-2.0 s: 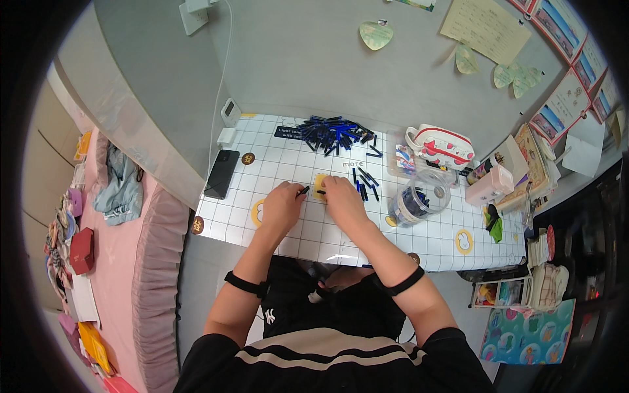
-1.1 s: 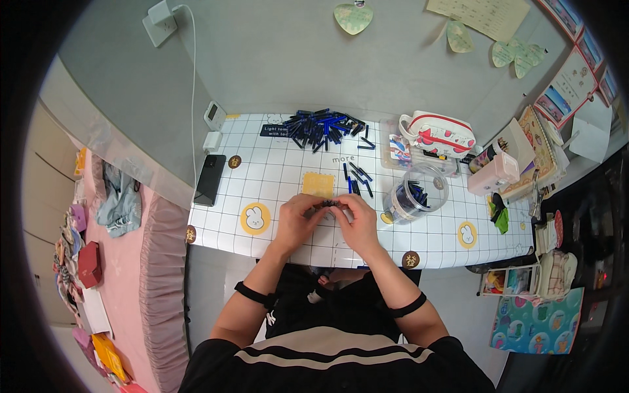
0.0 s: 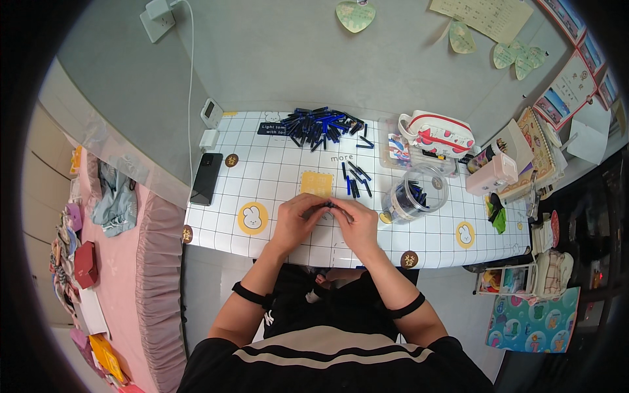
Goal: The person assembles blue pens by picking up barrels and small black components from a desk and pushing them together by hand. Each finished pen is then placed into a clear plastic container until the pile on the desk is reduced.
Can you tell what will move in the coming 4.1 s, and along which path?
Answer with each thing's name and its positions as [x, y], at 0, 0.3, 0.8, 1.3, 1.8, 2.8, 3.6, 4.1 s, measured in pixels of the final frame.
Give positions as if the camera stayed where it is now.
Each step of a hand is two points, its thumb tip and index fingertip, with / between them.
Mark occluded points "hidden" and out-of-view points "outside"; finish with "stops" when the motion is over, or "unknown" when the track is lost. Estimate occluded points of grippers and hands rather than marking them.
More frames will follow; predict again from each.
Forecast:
small bunch of dark ink cartridges: [328, 204] [330, 208] [328, 204] [357, 195] [412, 180] hidden hidden hidden
small bunch of blue ink cartridges: [350, 182] [350, 182] [350, 182] [350, 182] [350, 182] [350, 182] [334, 185] [316, 192]
left hand: [343, 208]/[343, 198] [344, 210]/[343, 203] [345, 206]/[344, 198] [370, 199]/[373, 190] [416, 185]/[423, 175] [342, 192]/[353, 165] [336, 178]/[342, 171] [301, 174]/[310, 172]
right hand: [351, 208]/[351, 197] [352, 210]/[353, 201] [350, 208]/[353, 199] [381, 200]/[382, 192] [433, 184]/[437, 175] [352, 201]/[364, 175] [360, 196]/[358, 181] [358, 199]/[358, 185]

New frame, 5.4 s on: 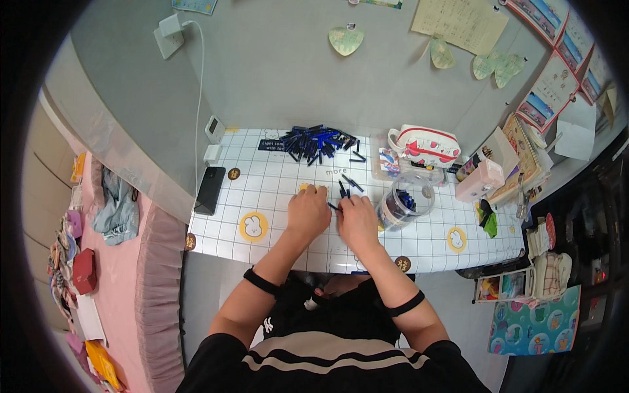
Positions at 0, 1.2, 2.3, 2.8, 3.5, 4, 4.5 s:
left hand: [342, 203]/[340, 194] [339, 209]/[334, 199] [341, 215]/[340, 208] [342, 220]/[340, 212] stops
right hand: [357, 210]/[361, 207] [361, 207]/[358, 204] [348, 214]/[349, 207] [347, 219]/[347, 210] [346, 222]/[346, 212] stops

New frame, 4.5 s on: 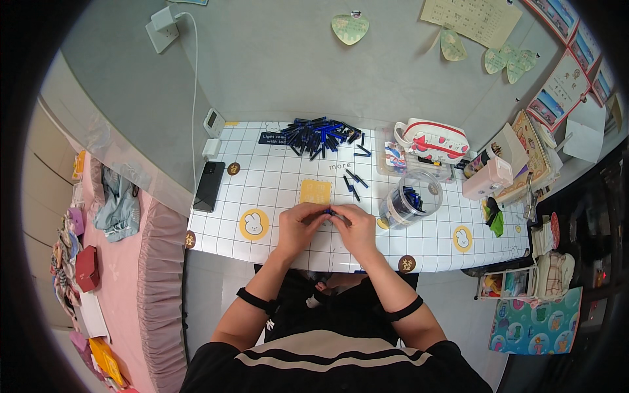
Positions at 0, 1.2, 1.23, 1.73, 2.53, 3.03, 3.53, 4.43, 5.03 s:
small bunch of blue ink cartridges: [329, 211] [371, 183] [380, 183] [407, 181] hidden hidden hidden hidden hidden
small bunch of blue-black ink cartridges: [354, 182] [354, 182] [354, 182] [354, 182] [347, 175] [338, 190] [320, 204] [325, 207] [332, 210]
left hand: [345, 214]/[344, 204] [382, 187]/[386, 177] [387, 186]/[391, 176] [412, 186]/[416, 178] [346, 185]/[354, 167] [350, 207]/[356, 187] [333, 213]/[333, 191] [340, 218]/[335, 191] [342, 212]/[338, 201]
right hand: [349, 217]/[350, 204] [396, 191]/[399, 182] [402, 190]/[405, 180] [427, 187]/[432, 177] [358, 209]/[358, 187] [362, 208]/[361, 195] [352, 222]/[347, 216] [356, 204]/[355, 196] [359, 216]/[360, 209]

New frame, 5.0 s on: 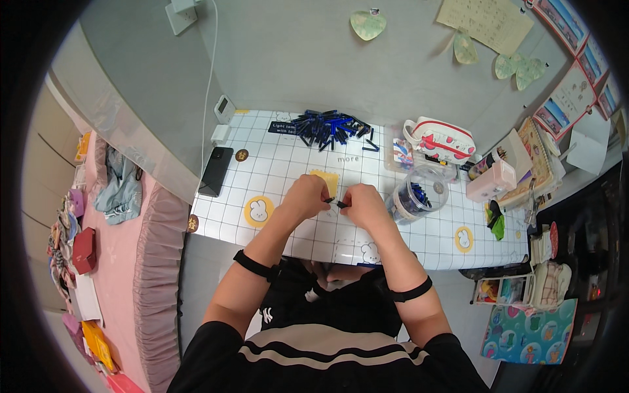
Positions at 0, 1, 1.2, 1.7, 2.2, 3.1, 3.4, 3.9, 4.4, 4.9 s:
small bunch of blue-black ink cartridges: [335, 202] [334, 193] [333, 188] [333, 187] [335, 189] [329, 187] [382, 180] [427, 176] hidden hidden
left hand: [345, 205]/[341, 194] [347, 196]/[345, 187] [347, 194]/[346, 184] [347, 191]/[347, 179] [350, 191]/[348, 181] [339, 188]/[341, 180] [383, 180]/[385, 167] [421, 171]/[428, 165] [355, 168]/[349, 143] [343, 150]/[325, 127]
right hand: [361, 210]/[363, 203] [354, 195]/[357, 188] [354, 192]/[357, 183] [354, 190]/[355, 179] [354, 191]/[356, 182] [348, 189]/[349, 183] [401, 181]/[407, 175] [439, 177]/[444, 168] [396, 176]/[400, 163] [342, 149]/[371, 127]

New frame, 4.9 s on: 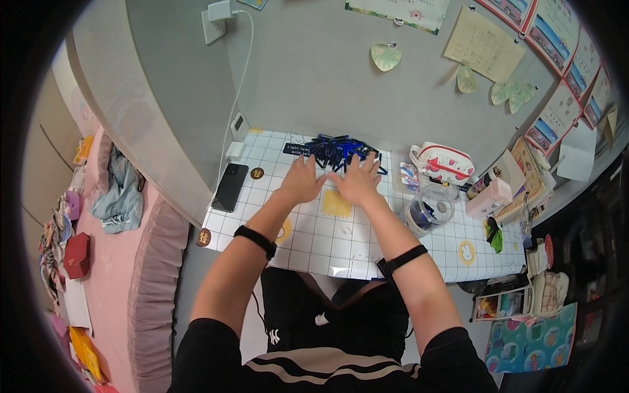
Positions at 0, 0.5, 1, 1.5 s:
left hand: [345, 175]/[328, 154] [353, 160]/[330, 140] [353, 164]/[341, 142] [348, 173]/[337, 149]
right hand: [344, 174]/[372, 154] [351, 168]/[389, 148] [353, 168]/[364, 145] [348, 174]/[352, 152]

